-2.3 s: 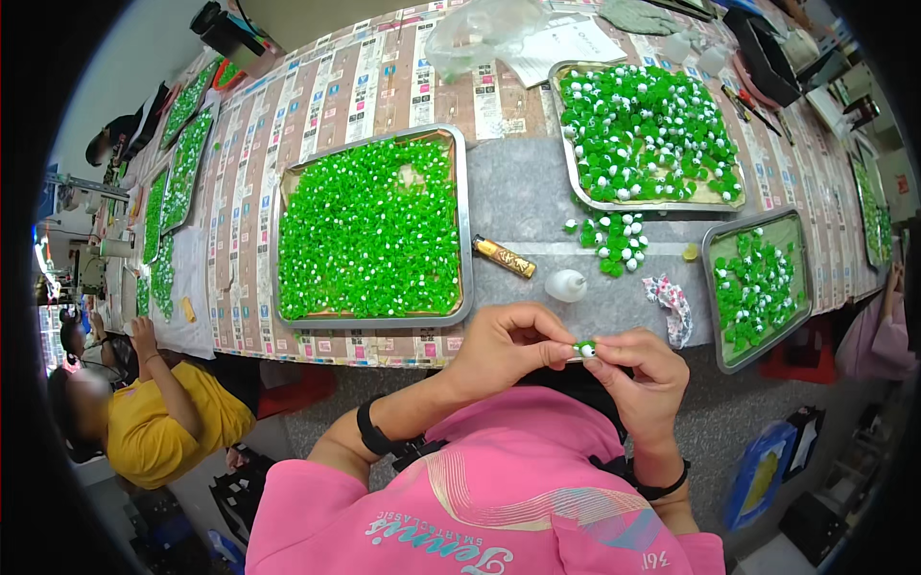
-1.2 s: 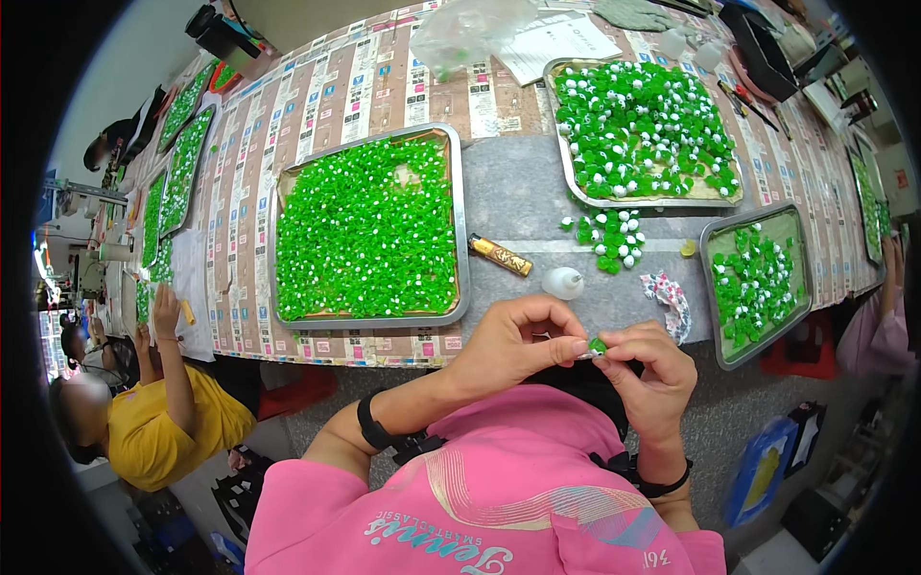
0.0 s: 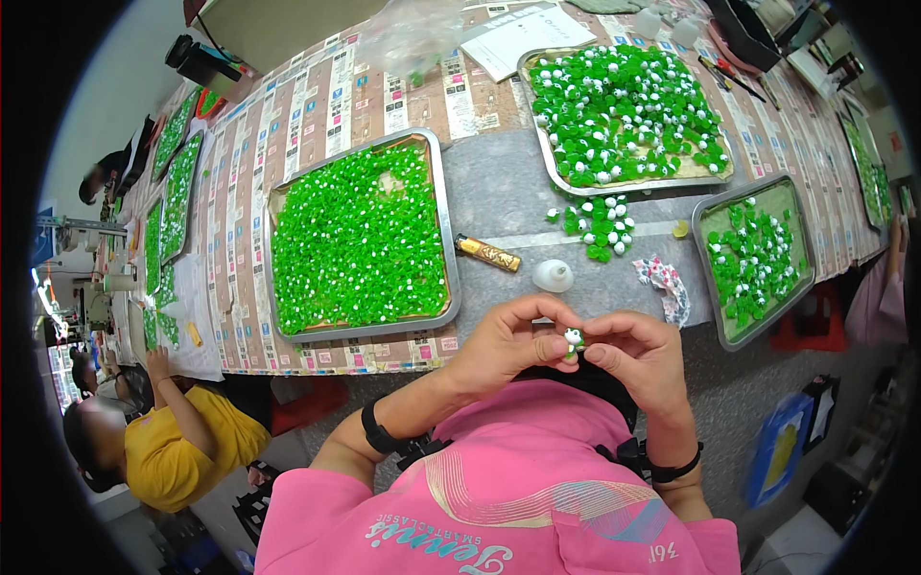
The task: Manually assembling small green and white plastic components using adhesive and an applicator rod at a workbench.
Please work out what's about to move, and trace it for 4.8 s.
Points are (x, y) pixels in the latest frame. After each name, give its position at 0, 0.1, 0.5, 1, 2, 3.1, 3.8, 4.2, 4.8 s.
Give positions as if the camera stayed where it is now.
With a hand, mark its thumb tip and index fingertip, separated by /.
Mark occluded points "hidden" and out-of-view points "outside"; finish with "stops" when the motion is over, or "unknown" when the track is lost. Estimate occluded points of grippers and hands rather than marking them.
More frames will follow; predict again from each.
small green and white plastic figure: (573, 341) (571, 341) (570, 348) (572, 339) (575, 337) (584, 362) (729, 322) hidden hidden
left hand: (564, 345)/(573, 326) (562, 342)/(571, 325) (565, 353)/(569, 336) (563, 351)/(570, 333) (562, 345)/(567, 324) (573, 362)/(581, 342) (489, 335)/(494, 325) (402, 307)/(406, 298) (346, 274)/(349, 269)
right hand: (589, 350)/(590, 325) (585, 351)/(584, 326) (583, 353)/(581, 333) (580, 349)/(594, 326) (588, 345)/(601, 327) (594, 384)/(604, 366) (727, 337)/(736, 325) (732, 349)/(737, 341) (745, 332)/(747, 319)

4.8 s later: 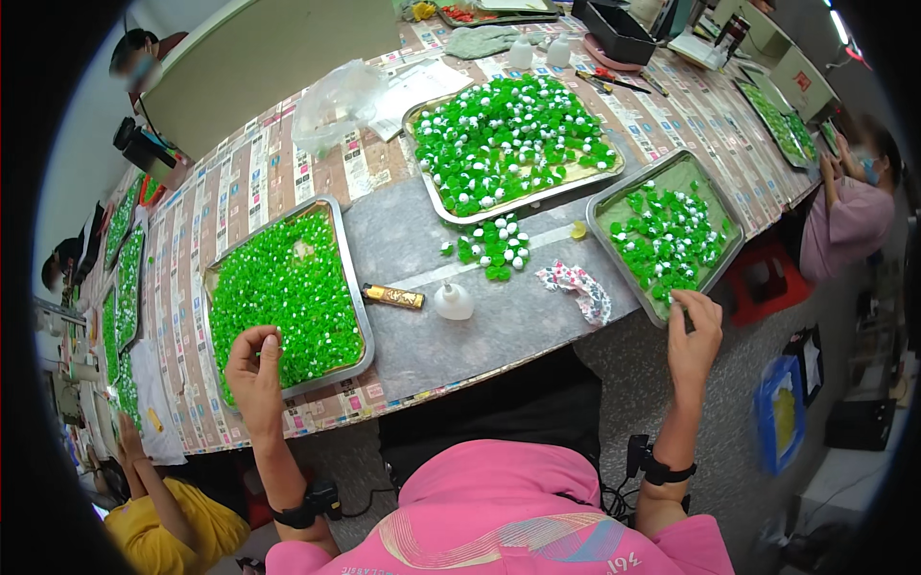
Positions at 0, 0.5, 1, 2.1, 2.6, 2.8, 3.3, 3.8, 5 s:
translucent white glue bottle: (453, 300) (453, 300) (453, 300) (453, 300) (453, 300) (453, 300) (474, 313) (530, 381) (530, 386)
tiny green plastic piece: hidden hidden hidden hidden (458, 405) (452, 403) (437, 387) (440, 376) (451, 380)
left hand: (271, 338)/(273, 333) (302, 339)/(297, 321) (281, 325)/(278, 318) (343, 390)/(335, 379) (461, 414)/(462, 398) (445, 407)/(448, 397) (430, 391)/(433, 380) (437, 386)/(434, 372) (438, 385)/(448, 377)
right hand: (680, 308)/(679, 295) (625, 325)/(621, 315) (551, 347)/(542, 339) (442, 450)/(428, 438) (466, 416)/(446, 395) (477, 395)/(473, 366) (470, 333)/(473, 289) (513, 401)/(539, 363) (512, 407)/(537, 368)

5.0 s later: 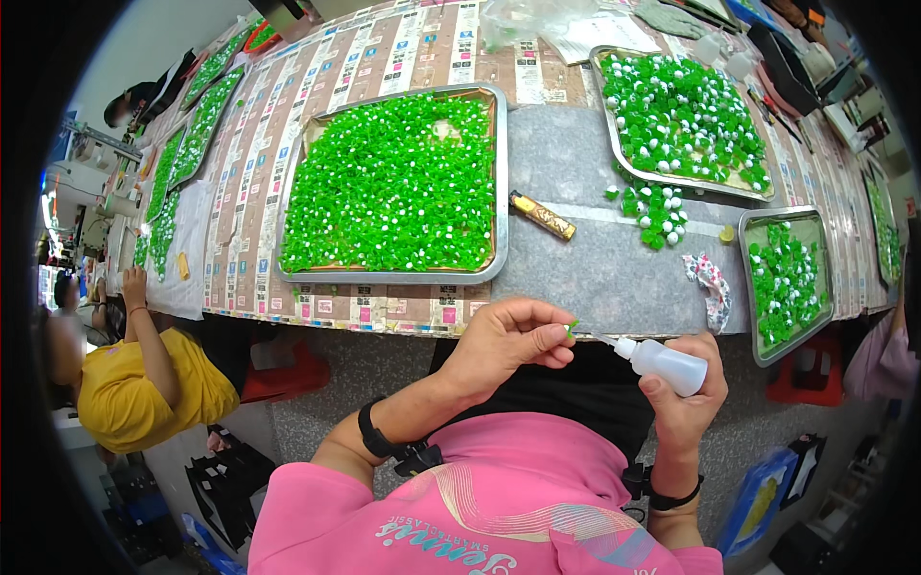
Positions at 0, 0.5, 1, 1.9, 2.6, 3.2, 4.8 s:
translucent white glue bottle: (666, 365) (667, 369) (668, 370) (666, 341) (600, 266) stops
tiny green plastic piece: (571, 329) (573, 332) (574, 334) (569, 340) (573, 342) (577, 343) (597, 355)
round green and white plastic piece: hidden hidden hidden hidden hidden (660, 271) (602, 360)
right hand: (635, 380)/(667, 350) (638, 381)/(670, 353) (639, 382)/(671, 356) (636, 347)/(666, 326) (678, 255)/(685, 238) (660, 287)/(660, 266) (605, 371)/(612, 348)

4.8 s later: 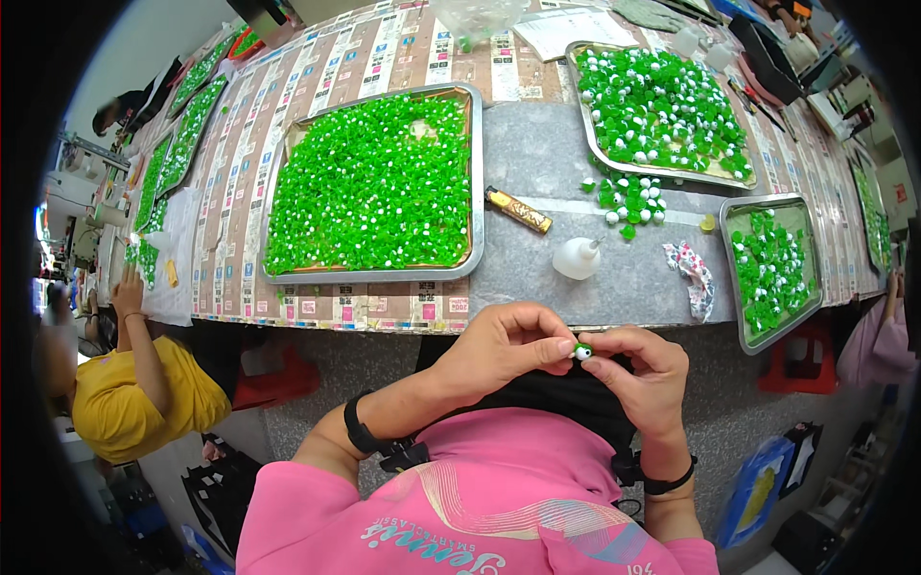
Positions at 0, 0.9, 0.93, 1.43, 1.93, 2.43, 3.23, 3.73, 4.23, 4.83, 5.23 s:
translucent white glue bottle: (577, 257) (577, 257) (577, 257) (577, 257) (577, 257) (577, 257) (646, 335) (658, 357) (652, 353) (656, 361) (646, 361)
round green and white plastic piece: (583, 352) (580, 355) (580, 355) (589, 353) (781, 285) hidden hidden hidden hidden hidden hidden
tiny green plastic piece: hidden hidden hidden hidden hidden hidden (540, 300) (551, 315) (554, 316) stops
left hand: (568, 345)/(571, 344) (567, 342)/(581, 333) (567, 343)/(581, 333) (576, 342)/(590, 335) (408, 224)/(410, 209) (424, 208)/(421, 194) (528, 298)/(536, 292) (534, 305)/(547, 305) (535, 306)/(552, 305) (539, 316)/(552, 304) (540, 319)/(553, 307)
right hand: (587, 363)/(593, 340) (585, 368)/(584, 344) (585, 368)/(584, 344) (596, 363)/(595, 341) (782, 292)/(789, 281) (652, 290)/(663, 259) (612, 355)/(652, 300) (619, 373)/(657, 342) (620, 370)/(654, 339) (625, 377)/(658, 348) (614, 378)/(649, 346)

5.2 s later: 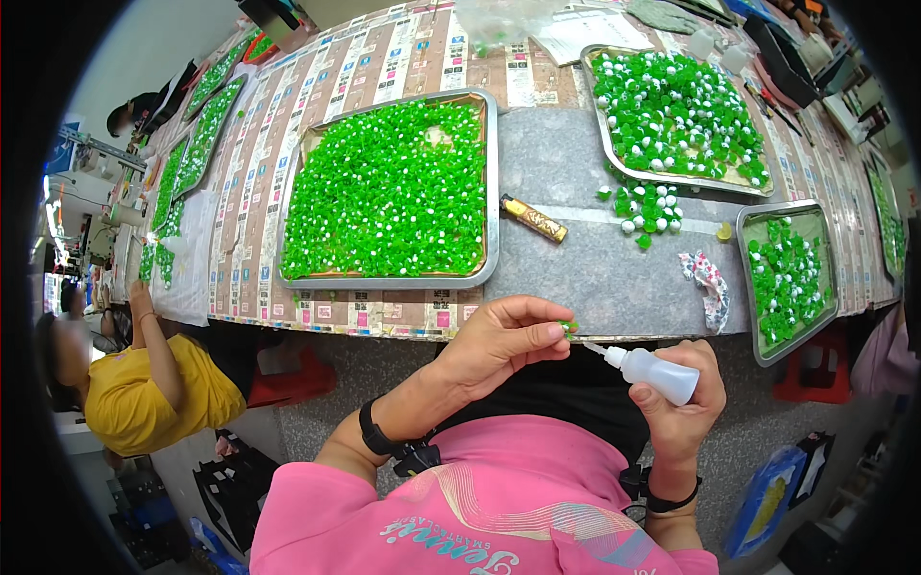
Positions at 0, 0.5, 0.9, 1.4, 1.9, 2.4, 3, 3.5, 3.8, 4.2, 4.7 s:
translucent white glue bottle: (658, 374) (659, 371) (667, 363) (591, 273) stops
tiny green plastic piece: (570, 329) (569, 331) (569, 331) (556, 331) (560, 332) (575, 343) (582, 347) (589, 351) (589, 352) (577, 354) (578, 353)
round green and white plastic piece: (643, 241) (643, 241) (643, 241) (643, 241) (642, 238) (588, 349) (588, 355) (592, 358) (590, 359) (587, 351) (585, 352)
left hand: (553, 328)/(567, 316) (556, 329)/(568, 318) (557, 330)/(569, 322) (541, 331)/(552, 321) (548, 337)/(555, 323) (561, 343)/(569, 332) (568, 357)/(575, 346) (577, 351)/(579, 350) (581, 347)/(582, 345) (569, 338)/(580, 336) (570, 356)/(577, 337)
right hand: (625, 390)/(662, 357) (627, 385)/(663, 355) (633, 373)/(668, 350) (587, 290)/(598, 256) (651, 253)/(648, 237) (593, 363)/(593, 338) (592, 366)/(596, 347) (594, 365)/(613, 348) (594, 368)/(615, 351) (595, 358)/(599, 344) (591, 365)/(591, 343)

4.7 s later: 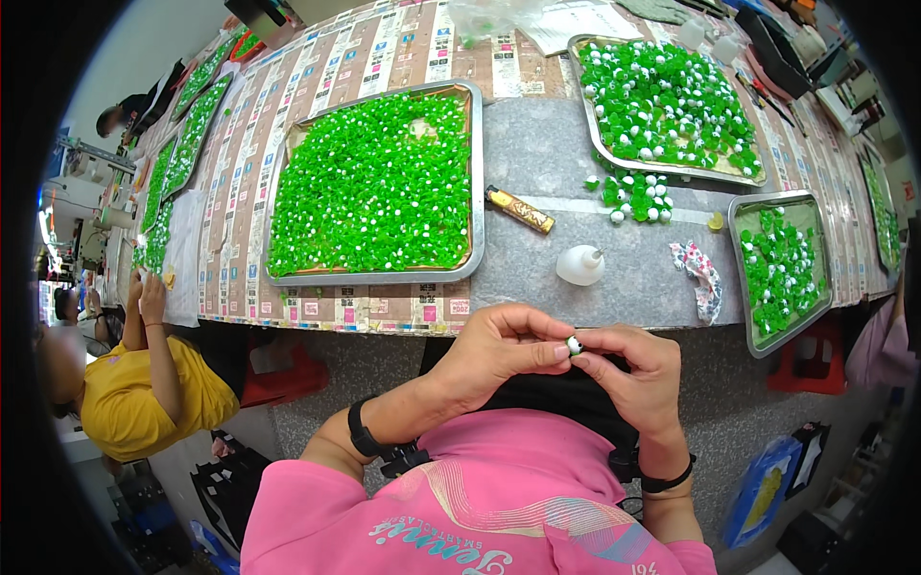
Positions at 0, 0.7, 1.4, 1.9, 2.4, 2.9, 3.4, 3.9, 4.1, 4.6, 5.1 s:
translucent white glue bottle: (580, 264) (580, 264) (580, 264) (580, 264) (580, 264) (580, 264) (580, 264) (603, 286) (628, 327) (663, 357) (661, 356)
tiny green plastic piece: (567, 346) (583, 344) (582, 343) (585, 347) (593, 350) hidden hidden hidden hidden hidden hidden
round green and white plastic piece: (574, 345) (593, 343) (592, 342) (594, 347) (599, 354) (790, 284) hidden hidden hidden hidden hidden
tiny green plastic piece: hidden hidden hidden hidden hidden hidden hidden (480, 251) (527, 289) (558, 314) (561, 314)
left hand: (559, 349)/(566, 330) (577, 353)/(580, 334) (577, 350)/(581, 331) (576, 349)/(584, 335) (580, 350)/(588, 346) (416, 223)/(414, 206) (433, 208)/(431, 201) (473, 247)/(482, 237) (510, 282)/(521, 277) (543, 301)/(555, 307) (544, 301)/(556, 307)
right hand: (581, 358)/(581, 335) (589, 359)/(596, 330) (591, 358)/(597, 332) (591, 360)/(601, 338) (598, 363)/(609, 345) (786, 290)/(796, 286) (631, 297)/(648, 263) (588, 300)/(607, 254) (601, 347)/(632, 289) (628, 375)/(668, 346) (629, 373)/(668, 342)

